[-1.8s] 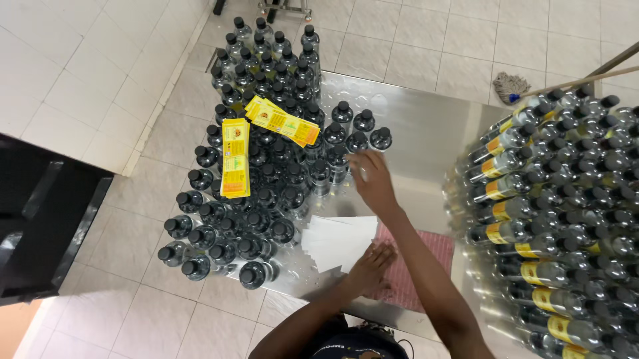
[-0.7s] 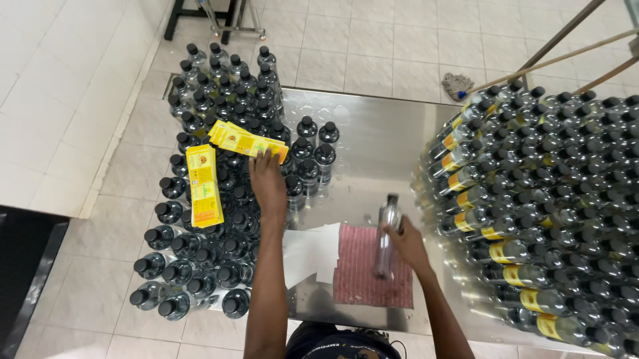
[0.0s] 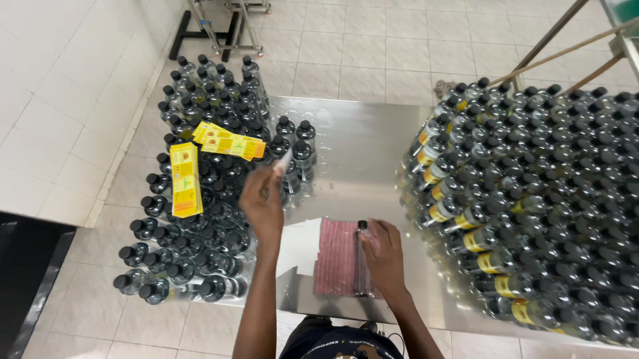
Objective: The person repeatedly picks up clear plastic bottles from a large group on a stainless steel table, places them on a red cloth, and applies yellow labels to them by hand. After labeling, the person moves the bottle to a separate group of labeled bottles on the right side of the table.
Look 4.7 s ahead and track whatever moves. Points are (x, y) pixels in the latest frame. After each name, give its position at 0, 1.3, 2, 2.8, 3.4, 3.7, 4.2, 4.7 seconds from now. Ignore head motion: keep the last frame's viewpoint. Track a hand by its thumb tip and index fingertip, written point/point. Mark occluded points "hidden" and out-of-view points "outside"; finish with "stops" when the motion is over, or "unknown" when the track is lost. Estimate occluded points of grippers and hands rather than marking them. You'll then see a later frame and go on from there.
yellow label: (283, 163) (411, 251) (388, 269) (372, 263) (382, 226) (378, 228) (348, 258) (365, 268)
left hand: (282, 172)/(280, 167) (377, 244)/(380, 234) (388, 255)/(391, 244) (354, 249)/(363, 251) (259, 249)/(261, 248) (291, 261)/(276, 257) (336, 252)/(335, 253) (354, 266)/(349, 267)
right hand: (365, 237)/(372, 220) (439, 262)/(433, 259) (399, 261)/(396, 256) (369, 259)/(363, 253) (404, 224)/(401, 218) (388, 232)/(381, 223) (382, 281)/(374, 273) (370, 269)/(371, 270)

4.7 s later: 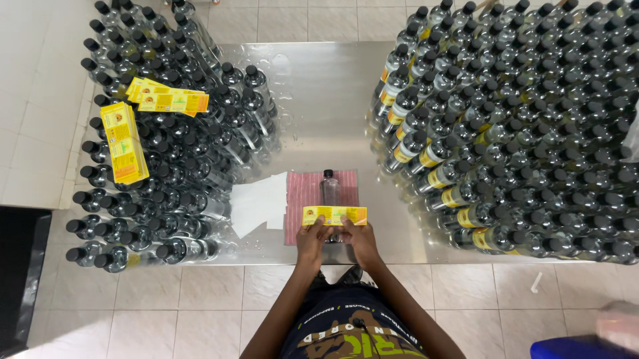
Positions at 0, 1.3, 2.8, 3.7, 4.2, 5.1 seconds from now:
clear plastic bottle with black cap: (330, 204) (330, 204) (332, 202) (354, 231) (365, 221) (368, 221)
yellow label: (334, 215) (331, 202) (334, 197) (354, 223) (359, 221) (369, 216)
left hand: (324, 215)/(320, 217) (320, 202)/(318, 205) (316, 202)/(320, 204) (353, 186)/(359, 177) (367, 180)/(367, 172) (347, 174)/(354, 161)
right hand: (339, 216)/(342, 217) (336, 199)/(341, 203) (334, 224)/(367, 203) (367, 199)/(380, 168) (362, 207)/(396, 168) (382, 241)/(366, 232)

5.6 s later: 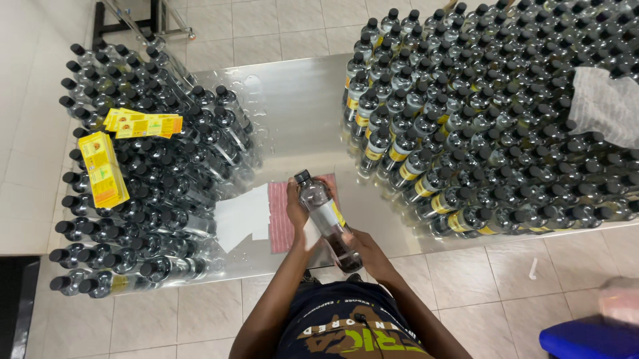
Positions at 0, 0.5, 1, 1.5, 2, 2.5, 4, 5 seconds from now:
clear plastic bottle with black cap: (329, 219) (329, 212) (366, 213) (389, 182) hidden hidden hidden hidden
clear plastic bottle with black cap: (233, 130) (233, 130) (233, 130) (233, 130) (233, 130) (233, 130) (312, 213) (312, 213)
yellow label: (329, 216) (332, 216) (364, 218) (387, 187) hidden hidden hidden hidden
yellow label: (149, 126) (149, 126) (149, 126) (149, 126) (142, 122) (147, 126) (318, 184) (320, 216)
left hand: (293, 179)/(317, 177) (294, 183)/(307, 187) (349, 195)/(358, 185) (288, 216)/(292, 202) (172, 141)/(163, 127) (186, 140)/(183, 130) (315, 193)/(315, 186) (288, 195)/(286, 193)
right hand: (347, 236)/(330, 239) (330, 245)/(353, 213) (351, 231)/(366, 212) (373, 191)/(401, 185) (348, 189)/(377, 184) (239, 147)/(246, 127) (320, 197)/(325, 180) (354, 241)/(349, 238)

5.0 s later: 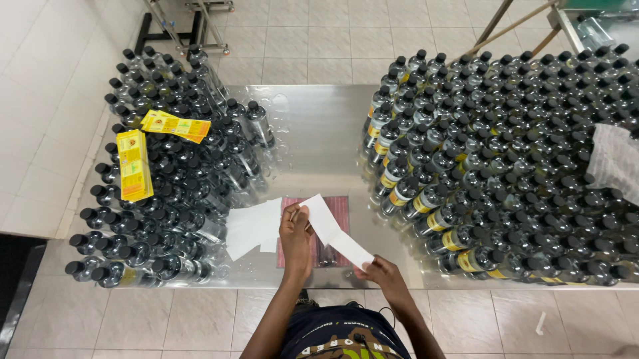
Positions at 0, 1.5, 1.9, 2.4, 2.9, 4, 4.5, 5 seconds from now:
yellow label: (334, 234) (327, 240) (305, 246) (333, 206) (316, 209) (327, 240) (325, 230) (324, 227)
white label backing paper: hidden hidden (295, 235) (267, 237) (254, 224) stops
left hand: (304, 210)/(303, 208) (327, 242)/(330, 220) (290, 228)/(298, 227) (240, 238)/(249, 230) (295, 233)/(308, 234) (315, 246)/(314, 249) (316, 233)/(315, 239) (316, 231)/(315, 237)
right hand: (363, 264)/(358, 260) (333, 234)/(332, 228) (307, 232)/(309, 228) (359, 208)/(359, 206) (336, 221)/(333, 213) (337, 242)/(337, 244) (330, 234)/(334, 239) (327, 231)/(332, 234)

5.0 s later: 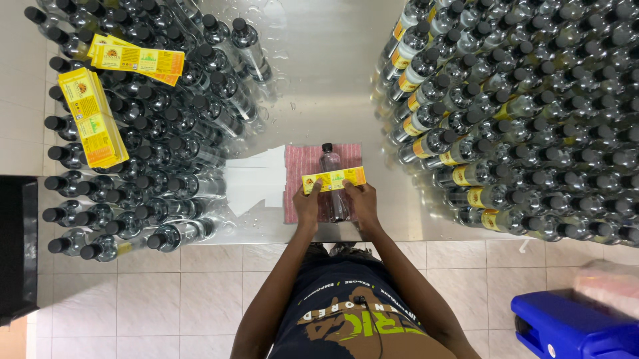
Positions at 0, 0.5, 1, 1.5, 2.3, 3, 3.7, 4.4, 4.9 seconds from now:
clear plastic bottle with black cap: (333, 183) (333, 183) (333, 183) (333, 183) (333, 206) (369, 220) (370, 194) (374, 204) (350, 190)
yellow label: (334, 179) (335, 179) (334, 180) (333, 181) (337, 201) (367, 209) (376, 190) (368, 205) (354, 197)
left hand: (325, 180)/(322, 186) (323, 180)/(321, 185) (323, 180)/(321, 185) (325, 180)/(322, 186) (297, 155)/(314, 132) (369, 159)/(375, 161) (367, 153)/(365, 147) (321, 132)/(348, 135) (331, 148)/(340, 152)
right hand: (338, 182)/(342, 183) (340, 182)/(344, 183) (339, 182)/(342, 183) (337, 184)/(344, 183) (350, 229)/(350, 189) (388, 189)/(407, 139) (363, 194)/(399, 155) (401, 221)/(368, 236) (347, 227)/(366, 194)

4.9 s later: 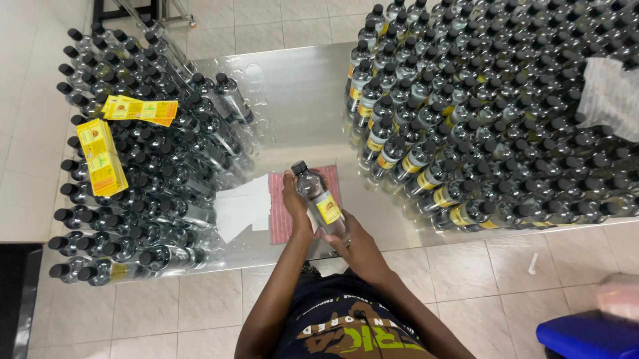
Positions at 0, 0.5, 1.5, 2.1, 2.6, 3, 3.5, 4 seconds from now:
clear plastic bottle with black cap: (323, 202) (335, 203) (409, 188) hidden hidden hidden hidden hidden
clear plastic bottle with black cap: (223, 136) (223, 136) (223, 136) (219, 138) (269, 157) (317, 212) (315, 207) (315, 207)
yellow label: (326, 208) (338, 209) (406, 188) hidden hidden hidden hidden hidden
yellow label: (143, 110) (143, 110) (143, 110) (145, 114) (117, 97) (243, 138) (312, 168) (344, 195)
left hand: (301, 166)/(310, 171) (291, 178)/(319, 173) (185, 140)/(179, 125) (179, 133)/(177, 125) (149, 115)/(142, 101) (232, 152)/(227, 143) (305, 185)/(305, 180) (334, 193)/(333, 188)
right hand: (321, 234)/(339, 207) (335, 238)/(356, 206) (386, 192)/(421, 191) (237, 156)/(236, 131) (265, 178)/(281, 164) (310, 222)/(327, 213) (313, 187)/(318, 167) (342, 203)/(341, 184)

